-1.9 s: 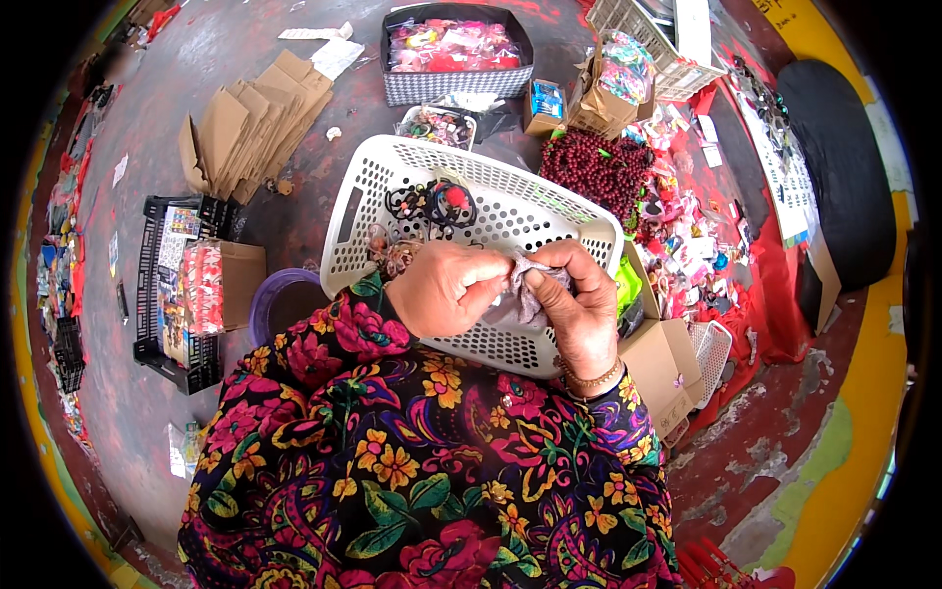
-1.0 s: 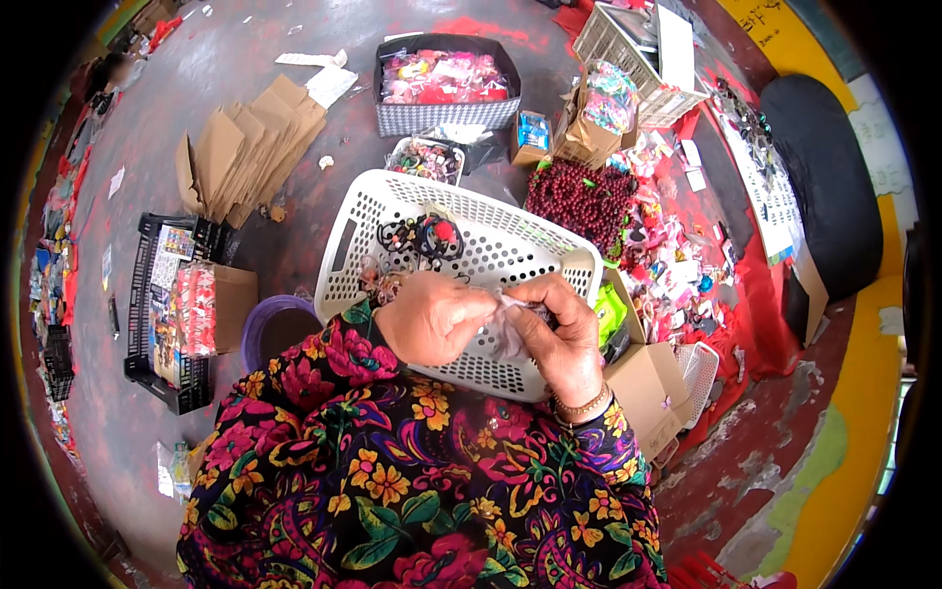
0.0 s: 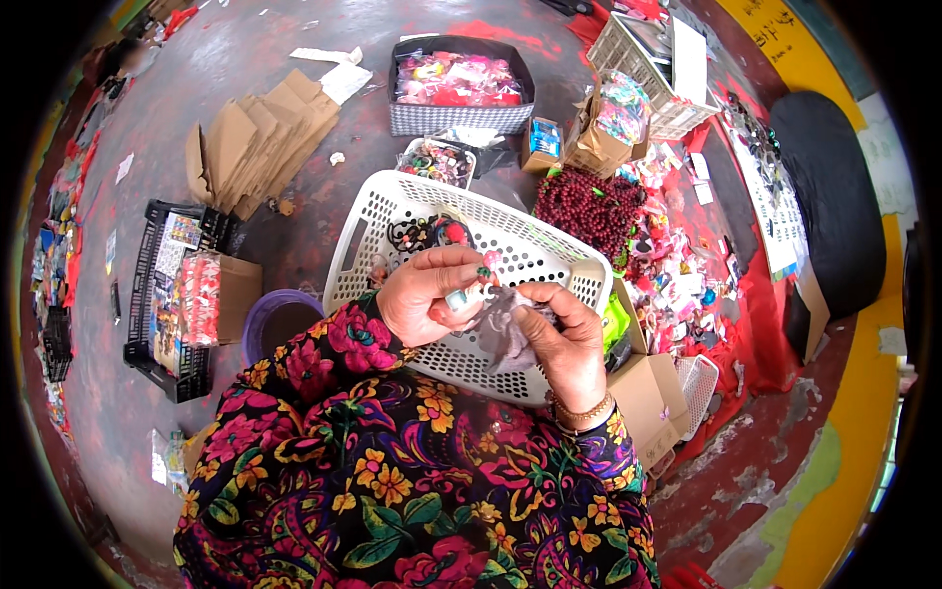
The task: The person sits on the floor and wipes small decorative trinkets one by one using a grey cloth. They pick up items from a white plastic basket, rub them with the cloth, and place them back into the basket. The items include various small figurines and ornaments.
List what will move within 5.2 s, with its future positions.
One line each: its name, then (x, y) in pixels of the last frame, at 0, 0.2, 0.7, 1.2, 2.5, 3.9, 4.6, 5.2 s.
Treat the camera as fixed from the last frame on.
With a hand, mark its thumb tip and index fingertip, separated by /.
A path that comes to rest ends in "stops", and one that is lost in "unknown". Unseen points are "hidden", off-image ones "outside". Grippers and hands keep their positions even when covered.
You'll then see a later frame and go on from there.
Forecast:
grey cloth: (511, 327) (526, 325) (536, 317) (496, 313) (545, 335) (539, 331) (598, 356) (604, 347)
large white perforated plastic basket: (468, 284) (468, 284) (468, 284) (468, 284) (496, 288) (489, 291) (560, 319) (597, 300)
black hair tie with pink and white charms: (477, 284) (472, 269) (453, 252) (461, 277) hidden hidden hidden hidden
left hand: (463, 268)/(488, 262) (460, 249)/(486, 249) (420, 218)/(456, 221) (441, 234)/(451, 245) (378, 237)/(381, 239) (360, 208)/(363, 205) (448, 145)/(449, 146) (455, 168)/(452, 169)
right hand: (516, 317)/(516, 296) (540, 301)/(538, 285) (561, 284)/(551, 267) (493, 318)/(492, 295) (535, 365)/(526, 350) (526, 372)/(522, 362) (590, 377)/(585, 372) (591, 359)/(586, 359)

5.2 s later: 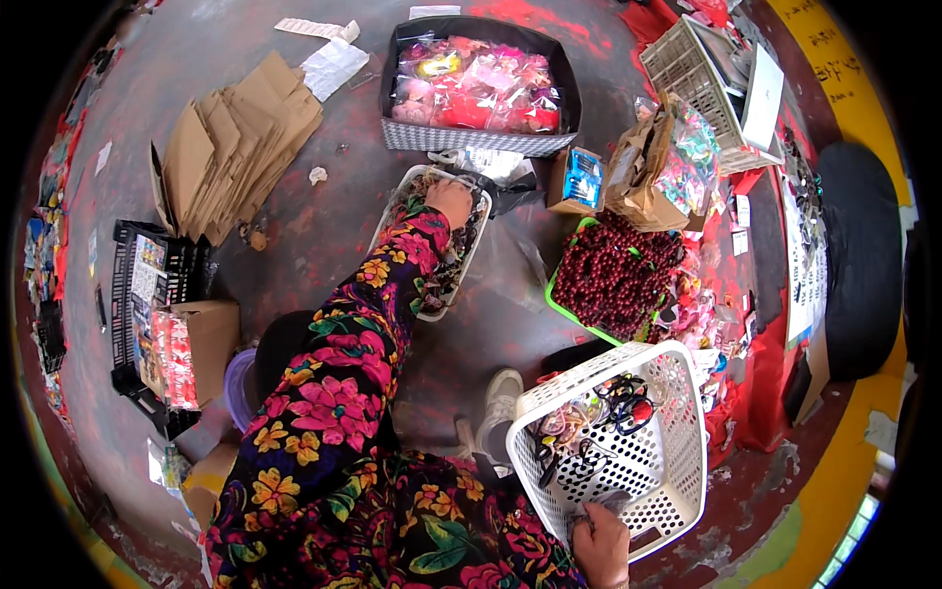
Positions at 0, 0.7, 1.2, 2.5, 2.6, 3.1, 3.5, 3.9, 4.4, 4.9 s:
grey cloth: (603, 505) (595, 505) (542, 529) (580, 515) (576, 521) outside (631, 564) (632, 539) (641, 541) (633, 546)
large white perforated plastic basket: (611, 445) (579, 453) (483, 504) (546, 498) (552, 506) (566, 506) (574, 534) (574, 534) (574, 534) (571, 518)
hair tie with white flower ornament: hidden hidden (359, 564) hidden hidden hidden hidden hidden hidden (542, 486)
bunch of pink and tan hair ties: (567, 424) (567, 424) (567, 424) (567, 424) (567, 424) (567, 424) (577, 471) (587, 520) (596, 574) outside
left hand: (468, 204)/(464, 203) (476, 201)/(475, 201) (303, 534)/(359, 459) (485, 424)/(532, 422) (494, 437)/(543, 435) (531, 436)/(580, 432) (542, 538)/(582, 536) (522, 499)/(537, 496) (608, 497)/(603, 488) (501, 487)/(503, 479)
right hand: (587, 520)/(583, 510) (570, 524)/(569, 507) (519, 547)/(520, 538) (544, 528)/(538, 519) (538, 532)/(529, 522) (620, 588)/(615, 582) (694, 562)/(686, 552) (694, 535)/(689, 522) (700, 541)/(695, 529) (547, 571)/(548, 556)

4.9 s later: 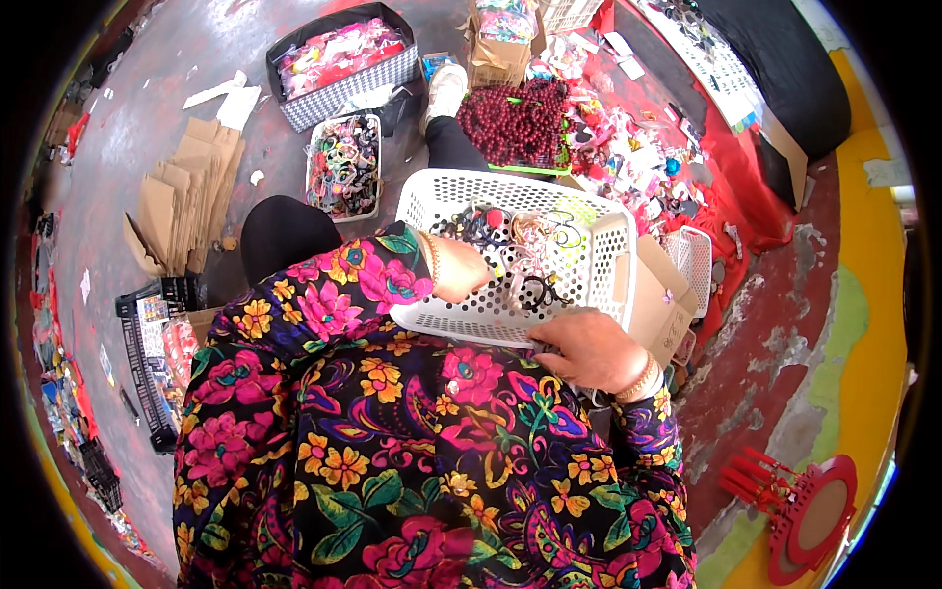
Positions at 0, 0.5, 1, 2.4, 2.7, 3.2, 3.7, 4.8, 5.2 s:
grey cloth: (603, 252) (578, 243) (548, 233) (572, 180) (528, 246) (481, 258) (486, 250) (488, 244) (504, 252)
large white perforated plastic basket: (515, 258) (481, 251) (468, 249) stops
hair tie with white flower ornament: (496, 272) (441, 250) (435, 225) (395, 218) (379, 215) (422, 232) (431, 230) (395, 215) (430, 247)
left hand: (457, 290)/(460, 287) (430, 259)/(439, 251) (421, 211)/(429, 204) (383, 220)/(387, 197) (366, 220)/(368, 192) (423, 253)/(423, 228) (429, 246)/(427, 233) (396, 224)/(416, 203) (430, 261)/(441, 239)
right hand: (544, 353)/(537, 335) (500, 344)/(486, 336) (559, 186)/(543, 154) (598, 142)/(571, 114) (518, 233)/(497, 192) (452, 246)/(454, 208) (485, 224)/(461, 211) (439, 229)/(446, 200) (497, 224)/(482, 211)

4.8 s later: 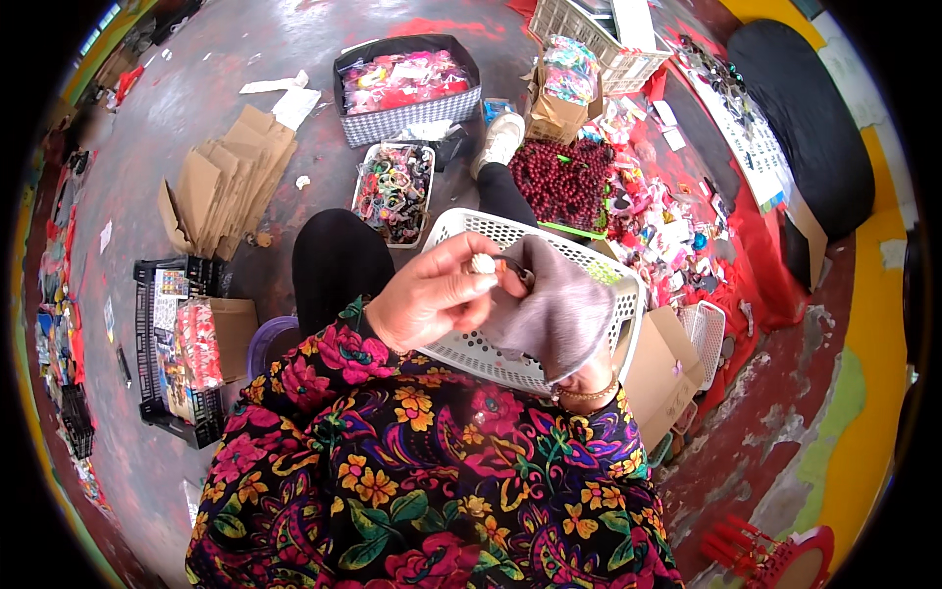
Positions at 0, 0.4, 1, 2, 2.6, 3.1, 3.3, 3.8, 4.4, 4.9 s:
grey cloth: (553, 306) (561, 314) (556, 309) (557, 314) (576, 303) (540, 323) (538, 325) (548, 298) (537, 326) (528, 323)
hair tie with white flower ornament: (484, 267) (503, 300) (486, 285) (505, 287) (491, 291) (495, 292) (501, 295) (493, 267) (505, 318) (501, 316)
left hand: (480, 273)/(499, 257) (502, 312)/(513, 293) (468, 274)/(487, 271) (496, 312)/(505, 273) (474, 299)/(494, 273) (484, 325)/(502, 284) (495, 327)/(510, 287) (472, 268)/(490, 245) (497, 330)/(530, 274) (490, 320)/(518, 261)
right hand: (514, 284)/(523, 259) (560, 288)/(547, 273) (566, 287)/(549, 264) (547, 296)/(541, 273) (604, 280)/(594, 257) (575, 286)/(539, 273) (562, 302)/(544, 278) (531, 285)/(528, 260) (526, 327)/(527, 288) (535, 309)/(517, 284)

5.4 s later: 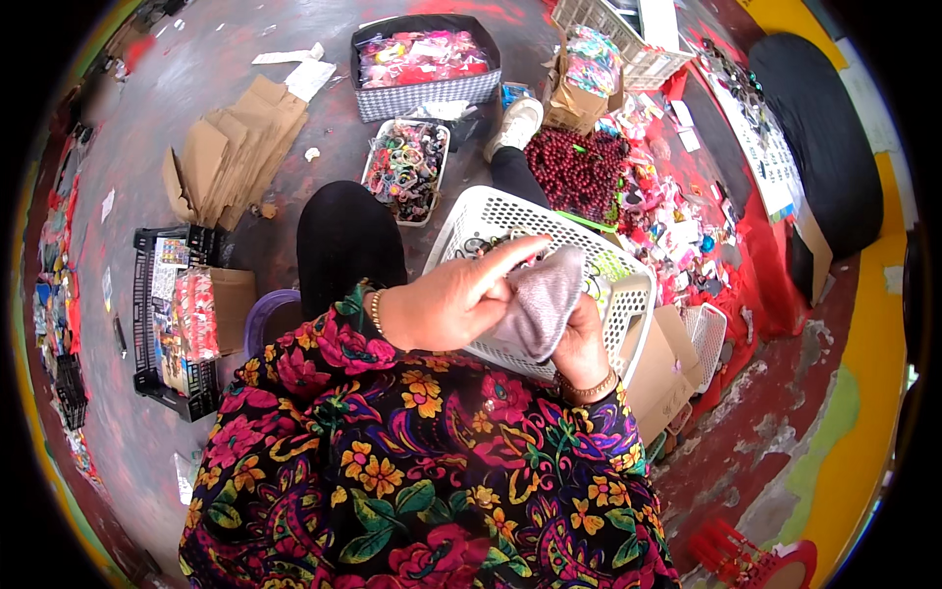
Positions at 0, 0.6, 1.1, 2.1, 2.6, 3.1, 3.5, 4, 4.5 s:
grey cloth: (542, 302) (556, 307) (546, 303) (504, 349) (504, 350) (512, 347) (514, 347) (522, 343) (564, 308)
hair tie with white flower ornament: (479, 232) (431, 166) (385, 150) hidden hidden hidden hidden hidden hidden
left hand: (490, 306)/(544, 236) (413, 167)/(428, 155) (377, 154)/(380, 149) (541, 237)/(549, 230) (503, 264)/(508, 259) (520, 250)/(541, 237) (518, 273)/(535, 260) (514, 226)/(523, 229) (505, 259)/(504, 270)
right hand: (525, 318)/(524, 279) (582, 282)/(581, 260) (558, 287)/(557, 264) (494, 378)/(484, 355) (496, 377)/(486, 358) (502, 373)/(489, 349) (510, 364)/(495, 342) (524, 356)/(505, 333) (600, 308)/(580, 278)

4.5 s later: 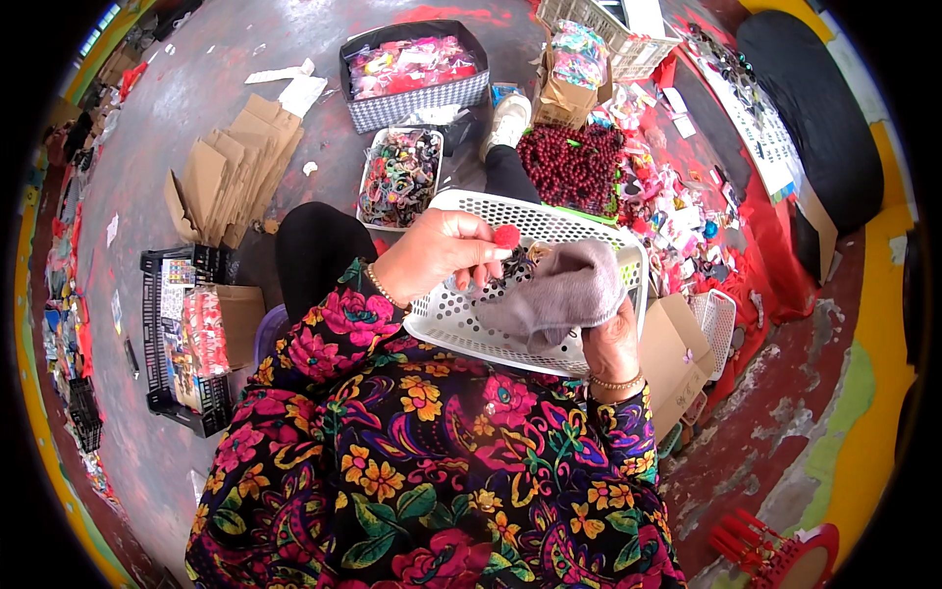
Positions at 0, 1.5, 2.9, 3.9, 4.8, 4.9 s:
hair tie with red flower ornament: (506, 237) (530, 299) (504, 242) (497, 260) (513, 292) (501, 274)
left hand: (497, 249)/(497, 260) (508, 302)/(513, 318) (517, 254)/(525, 241) (516, 279)/(520, 279) (524, 303)/(527, 295) (518, 285)/(517, 278)
right hand: (595, 290)/(574, 263) (591, 300)/(575, 271) (555, 281)/(549, 267) (550, 278)/(549, 252) (561, 277)/(551, 255) (570, 265)/(555, 254)

